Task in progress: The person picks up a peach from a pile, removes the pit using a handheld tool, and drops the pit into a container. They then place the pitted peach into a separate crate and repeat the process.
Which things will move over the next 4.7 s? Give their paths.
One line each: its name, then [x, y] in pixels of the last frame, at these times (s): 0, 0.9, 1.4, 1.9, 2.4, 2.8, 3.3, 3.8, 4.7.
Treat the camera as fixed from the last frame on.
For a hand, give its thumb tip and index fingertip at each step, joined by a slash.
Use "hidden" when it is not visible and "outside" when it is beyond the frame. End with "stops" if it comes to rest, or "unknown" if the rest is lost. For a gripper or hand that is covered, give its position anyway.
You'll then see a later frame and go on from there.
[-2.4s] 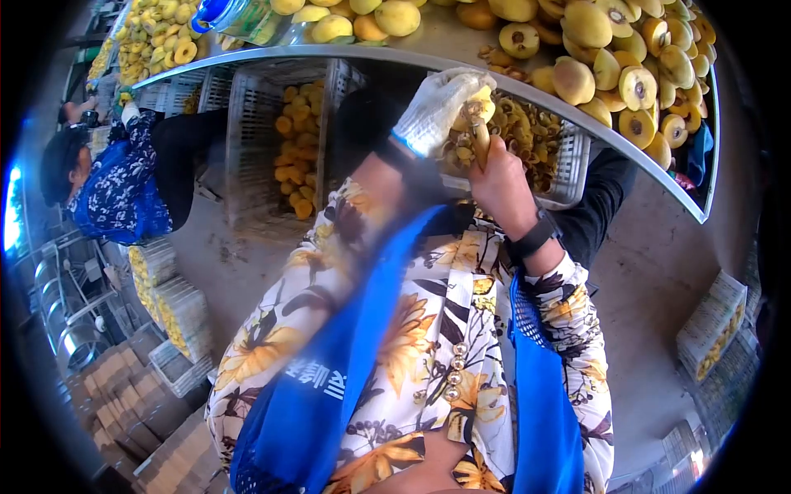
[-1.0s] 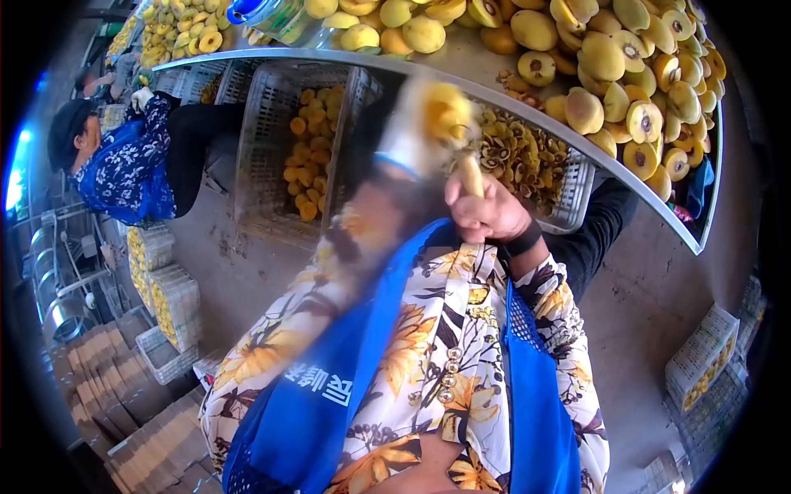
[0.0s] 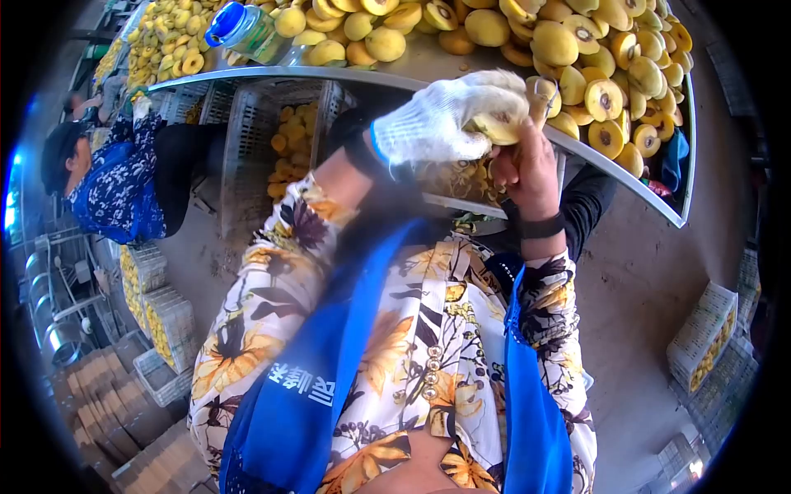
wooden-handled pitting tool: [539, 111] [477, 134] [467, 154] [466, 159] [460, 158] [453, 160] [444, 159] [436, 163] [490, 162]
yellow peach half: [499, 125] [464, 130] [454, 129] [459, 131] [456, 128] [461, 132] [456, 133] [448, 134] hidden
left hand: [488, 136]/[515, 100] [469, 115]/[480, 125] [449, 110]/[448, 102] [461, 113]/[461, 105] [450, 110]/[453, 102] [461, 112]/[464, 112] [455, 105]/[463, 113] [439, 98]/[454, 113] [443, 22]/[452, 20]
right hand: [529, 118]/[502, 119] [477, 150]/[479, 135] [462, 171]/[476, 173] [457, 179]/[471, 174] [448, 174]/[450, 176] [437, 181]/[437, 179] [429, 182]/[430, 180] [422, 190]/[419, 183] [473, 174]/[475, 167]

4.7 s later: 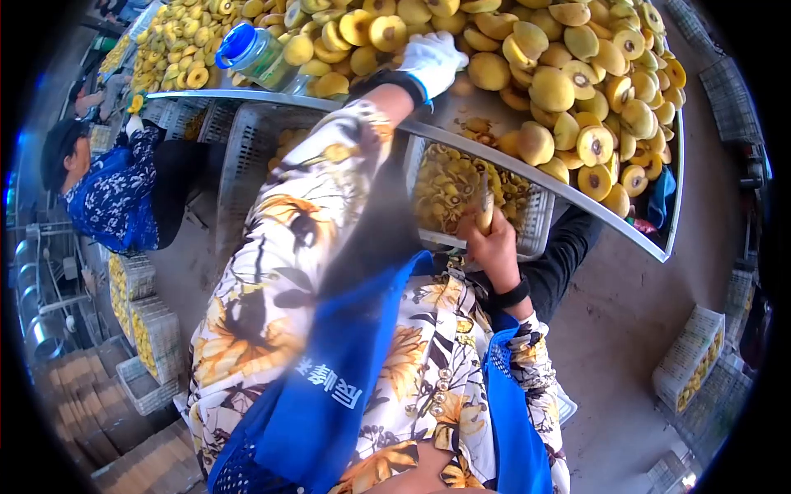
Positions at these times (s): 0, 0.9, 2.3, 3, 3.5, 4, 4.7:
wooden-handled pitting tool: [484, 207] [456, 174] [456, 180] [440, 192] [435, 194] [426, 199] [482, 162]
yellow peach half: hidden [442, 151] [451, 154] [438, 160] [445, 166] [440, 164] [428, 158]
left hand: [449, 65]/[457, 63] [424, 128]/[436, 119] [440, 141]/[442, 132] [432, 139]/[431, 135] [442, 142]/[449, 145] [433, 139]/[440, 139] [423, 134]/[427, 135]
right hand: [468, 218]/[470, 211] [446, 189]/[460, 186] [448, 200]/[459, 194] [427, 209]/[429, 204] [421, 215]/[423, 207] [410, 221]/[408, 215] [453, 171]/[462, 163]

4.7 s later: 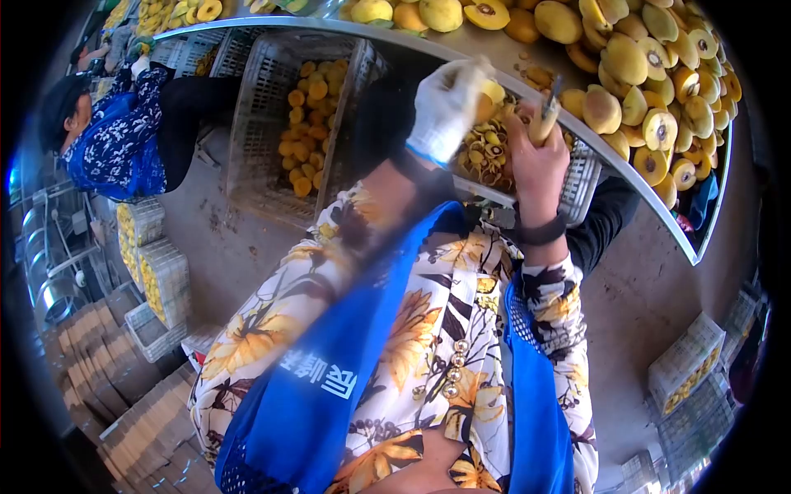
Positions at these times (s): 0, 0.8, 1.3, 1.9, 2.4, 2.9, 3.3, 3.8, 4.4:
wooden-handled pitting tool: [544, 116] [526, 112] [499, 143] [572, 115] [539, 122] [517, 130] [501, 137] [489, 141] [495, 149]
yellow peach half: [486, 100] [505, 113] hidden hidden hidden hidden hidden hidden hidden
yellow peach half: [487, 14] [487, 14] [487, 14] [543, 79] [513, 98] [520, 98] [502, 108] [502, 109] [439, 72]
left hand: [484, 71]/[486, 74] [499, 103]/[498, 88] [380, 23]/[353, 5] [519, 78]/[543, 74] [495, 72]/[505, 62] [505, 78]/[507, 68] [510, 88]/[517, 75] [496, 71]/[503, 74] [408, 38]/[446, 56]
right hand: [511, 119]/[520, 112] [507, 118]/[519, 118] [488, 149]/[500, 142] [556, 115]/[542, 110] [518, 123]/[544, 116] [502, 146]/[519, 146] [485, 156]/[502, 154] [472, 157]/[473, 150] [481, 175]/[477, 164]

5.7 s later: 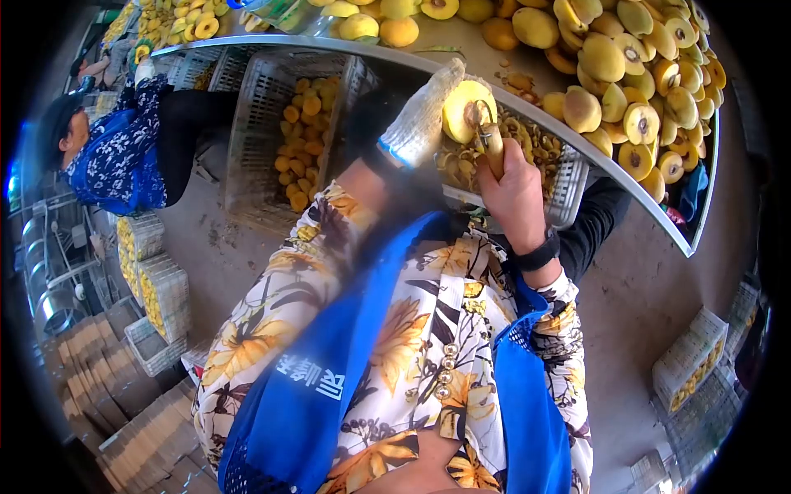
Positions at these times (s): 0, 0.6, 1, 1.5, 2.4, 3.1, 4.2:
wooden-handled pitting tool: [491, 143] [480, 153] [476, 148] [470, 158] [488, 170] [537, 113] [480, 152]
yellow peach half: [468, 111] [474, 126] [482, 112] [489, 128] [303, 112] hidden hidden
yellow peach half: hidden hidden hidden hidden hidden [481, 55] [482, 123]
left hand: [448, 64]/[482, 86] [480, 104]/[491, 105] [477, 112]/[473, 87] [480, 105]/[486, 105] [291, 74]/[280, 69] [475, 73]/[495, 27] [480, 85]/[485, 90]
right hand: [484, 160]/[497, 158] [480, 174]/[491, 175] [466, 169]/[469, 164] [455, 182]/[456, 178] [475, 184]/[480, 182] [511, 131]/[522, 115] [466, 171]/[482, 165]

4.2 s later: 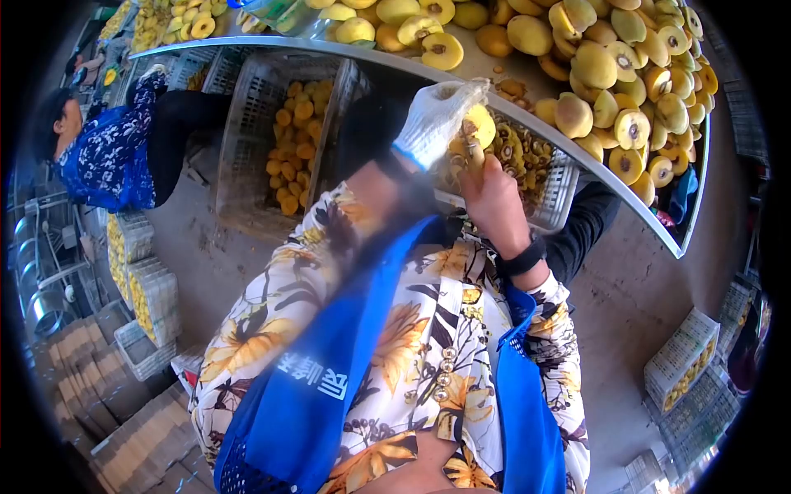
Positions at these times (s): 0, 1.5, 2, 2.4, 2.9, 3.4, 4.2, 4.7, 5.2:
wooden-handled pitting tool: [475, 156] [488, 167] [563, 134] [511, 125] [524, 126] [501, 142] [479, 156] [467, 151] [462, 157]
yellow peach half: [441, 51] [441, 51] [505, 92] [480, 119] [479, 144] [459, 117] [481, 127] [481, 122] [480, 132]
left hand: [476, 90]/[481, 95] [386, 46]/[359, 32] [487, 101]/[513, 74] [487, 126]/[485, 91] [491, 123]/[495, 112] [446, 90]/[458, 95] [474, 107]/[483, 105] [472, 93]/[476, 95] [479, 98]/[483, 107]
right hand: [461, 174]/[477, 169] [481, 180]/[489, 177] [541, 142]/[542, 127] [494, 129]/[499, 126] [499, 142]/[504, 140] [475, 148]/[495, 151] [472, 178]/[480, 169] [456, 173]/[461, 168] [452, 178]/[454, 167]

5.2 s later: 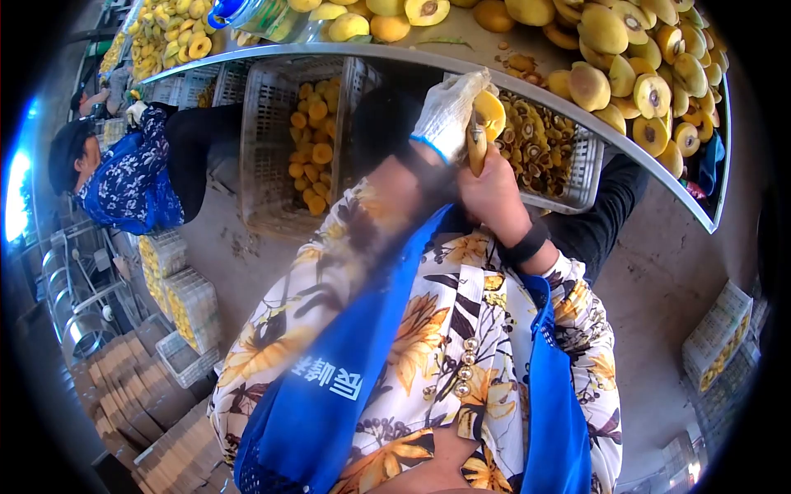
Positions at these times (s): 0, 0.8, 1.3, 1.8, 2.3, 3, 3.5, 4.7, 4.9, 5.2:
wooden-handled pitting tool: [476, 143] [460, 151] [485, 142] [546, 100] [500, 121] [497, 123] [499, 132] [485, 139] [506, 128] [509, 89]
yellow peach half: [487, 116] [471, 120] hidden hidden hidden hidden hidden hidden hidden hidden
yellow peach half: [426, 9] [426, 9] [426, 9] [498, 61] [488, 91] [494, 90] [498, 99] [468, 86] [452, 84] [478, 102]
left hand: [482, 80]/[489, 88] [460, 75]/[471, 91] [383, 8]/outside [499, 52]/[489, 29] [472, 74]/[471, 61] [488, 87]/[483, 65] [490, 83]/[497, 68] [450, 57]/[466, 64] [422, 61]/[439, 60] [459, 88]/[464, 82]
right hand: [467, 166]/[468, 155] [447, 173]/[449, 169] [474, 155]/[484, 163] [512, 110]/[525, 94] [489, 140]/[504, 124] [486, 145]/[500, 137] [486, 154]/[495, 141] [466, 169]/[462, 162] [487, 136]/[495, 138] [489, 104]/[504, 107]

